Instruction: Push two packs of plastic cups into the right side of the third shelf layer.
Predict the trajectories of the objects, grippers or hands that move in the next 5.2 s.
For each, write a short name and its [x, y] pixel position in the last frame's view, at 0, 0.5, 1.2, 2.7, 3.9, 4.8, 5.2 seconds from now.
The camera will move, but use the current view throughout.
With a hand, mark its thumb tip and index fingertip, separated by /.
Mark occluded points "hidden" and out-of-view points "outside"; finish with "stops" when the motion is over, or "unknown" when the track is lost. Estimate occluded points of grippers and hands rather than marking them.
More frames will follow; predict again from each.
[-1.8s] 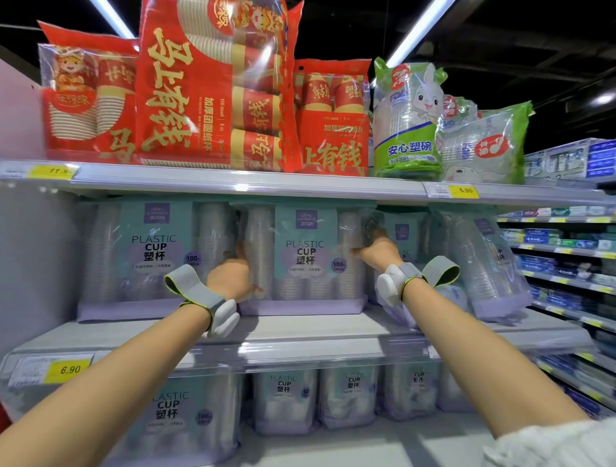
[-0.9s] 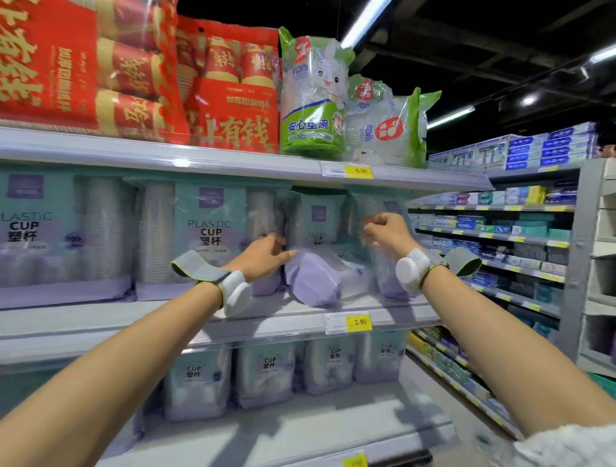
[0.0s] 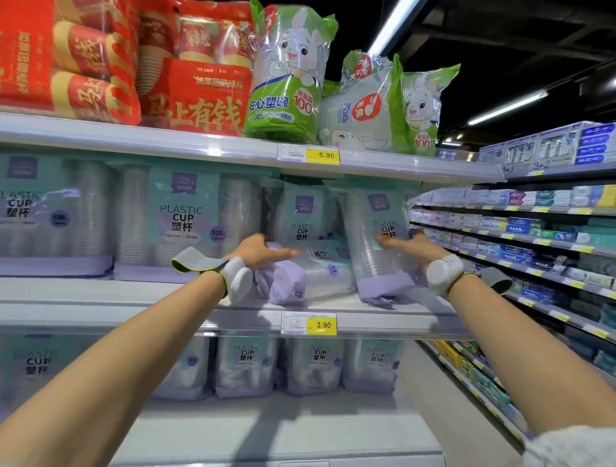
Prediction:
narrow teal and purple pack of plastic cups: [310, 272] [309, 263] [320, 243] [330, 244] [346, 237] [332, 237] [313, 235]
narrow teal and purple pack of plastic cups: [378, 241] [384, 244] [403, 243] [408, 244] [421, 242] [411, 240] [397, 240]
left hand: [298, 252]/[273, 255] [298, 242]/[272, 234] [302, 230]/[273, 220] [310, 260]/[288, 248] [334, 264]/[327, 257] [327, 288]/[319, 258] [317, 290]/[288, 251]
right hand: [377, 238]/[387, 237] [384, 241]/[394, 248] [410, 241]/[414, 244] [415, 247]/[414, 246] [431, 248]/[425, 245] [417, 250]/[416, 242] [398, 254]/[414, 245]

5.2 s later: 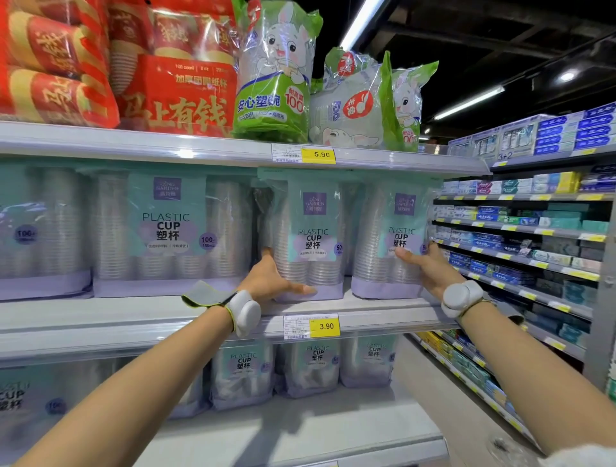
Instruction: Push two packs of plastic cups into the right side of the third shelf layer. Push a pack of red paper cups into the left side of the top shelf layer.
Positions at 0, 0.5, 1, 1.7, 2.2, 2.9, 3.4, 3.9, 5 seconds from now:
narrow teal and purple pack of plastic cups: [308, 236] [303, 234] [300, 232] [303, 232] [301, 230] [303, 232] [294, 247] stops
narrow teal and purple pack of plastic cups: [393, 237] [379, 234] [376, 233] [373, 232] [373, 231] [375, 232] [369, 242] stops
left hand: [316, 292]/[281, 253] [308, 272]/[277, 253] [309, 270]/[277, 250] [311, 270]/[279, 255] [315, 269]/[280, 260] [284, 273]/[259, 267] [238, 282]/[219, 262] [93, 316]/[68, 286] outside
right hand: [393, 250]/[404, 240] [383, 245]/[395, 238] [383, 244]/[393, 232] [372, 241]/[389, 238] [373, 241]/[385, 238] [393, 247]/[402, 252] [396, 263]/[392, 268] [335, 273]/[332, 280] [90, 58]/[107, 69]

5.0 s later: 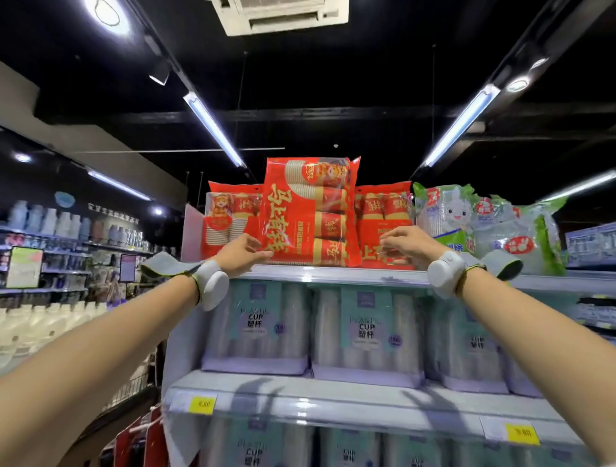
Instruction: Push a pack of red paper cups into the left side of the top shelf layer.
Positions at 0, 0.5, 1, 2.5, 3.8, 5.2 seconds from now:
red pack of paper cups: [308, 212] [309, 212] [309, 211] [303, 193] [297, 213] [259, 212]
left hand: [274, 254]/[259, 248] [277, 232]/[258, 225] [281, 230]/[273, 233] [283, 215]/[253, 209] [277, 241]/[250, 202] [239, 246]/[225, 205]
right hand: [380, 243]/[379, 244] [345, 233]/[355, 233] [327, 233]/[336, 236] [324, 199]/[372, 203] [315, 218]/[336, 183] [272, 236]/[288, 195]

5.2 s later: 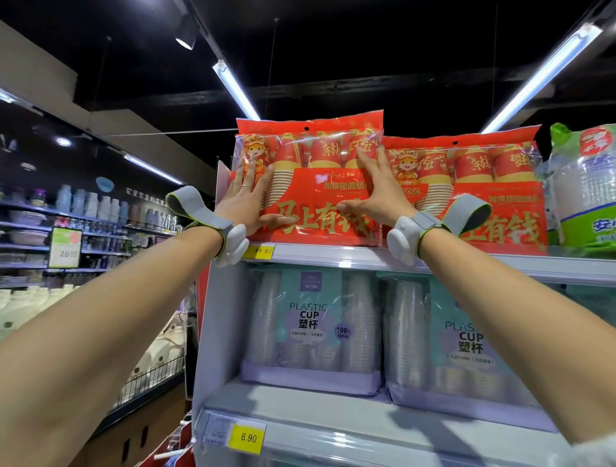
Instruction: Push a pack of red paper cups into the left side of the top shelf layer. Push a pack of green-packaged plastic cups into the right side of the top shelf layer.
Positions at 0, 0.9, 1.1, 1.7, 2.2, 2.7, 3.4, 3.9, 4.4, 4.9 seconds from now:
red pack of paper cups: [308, 180] [288, 182] stops
green rabbit pack of plastic bowls: [589, 188] [589, 188] [589, 188] [589, 188] outside [602, 190] outside outside outside outside
left hand: [290, 220]/[270, 162] [425, 195]/[394, 179] [499, 207]/[451, 193] outside/[562, 195] outside/[570, 177] outside/[552, 192] outside/[569, 186] outside/[571, 186] outside/[574, 186] outside
right hand: [337, 205]/[360, 145] [507, 187]/[512, 172] [594, 196]/[590, 181] outside outside outside outside outside outside outside

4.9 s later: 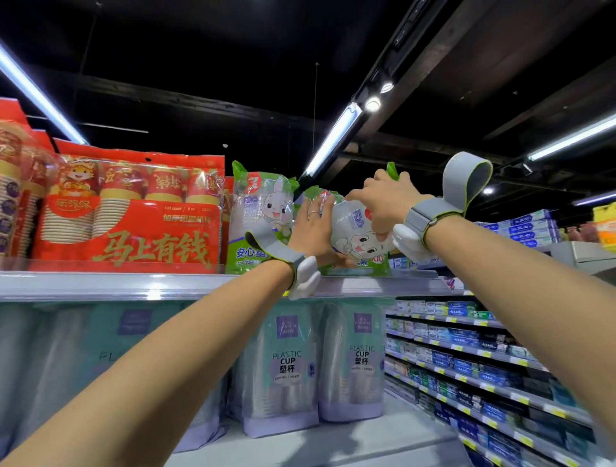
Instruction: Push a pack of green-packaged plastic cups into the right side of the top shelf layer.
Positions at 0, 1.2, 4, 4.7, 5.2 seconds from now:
green rabbit pack of plastic bowls: [260, 218] [264, 220] [266, 236] [244, 230] hidden
green rabbit pack of plastic bowls: [352, 229] [338, 207] [321, 223] [281, 223] [267, 220]
left hand: [355, 262]/[331, 193] [315, 226]/[300, 207] [262, 230]/[247, 236] [290, 237]/[266, 215] [270, 243]/[254, 235]
right hand: [376, 225]/[350, 196] [322, 189]/[358, 186] [312, 200]/[326, 210] [278, 211]/[287, 228] [261, 201]/[285, 212]

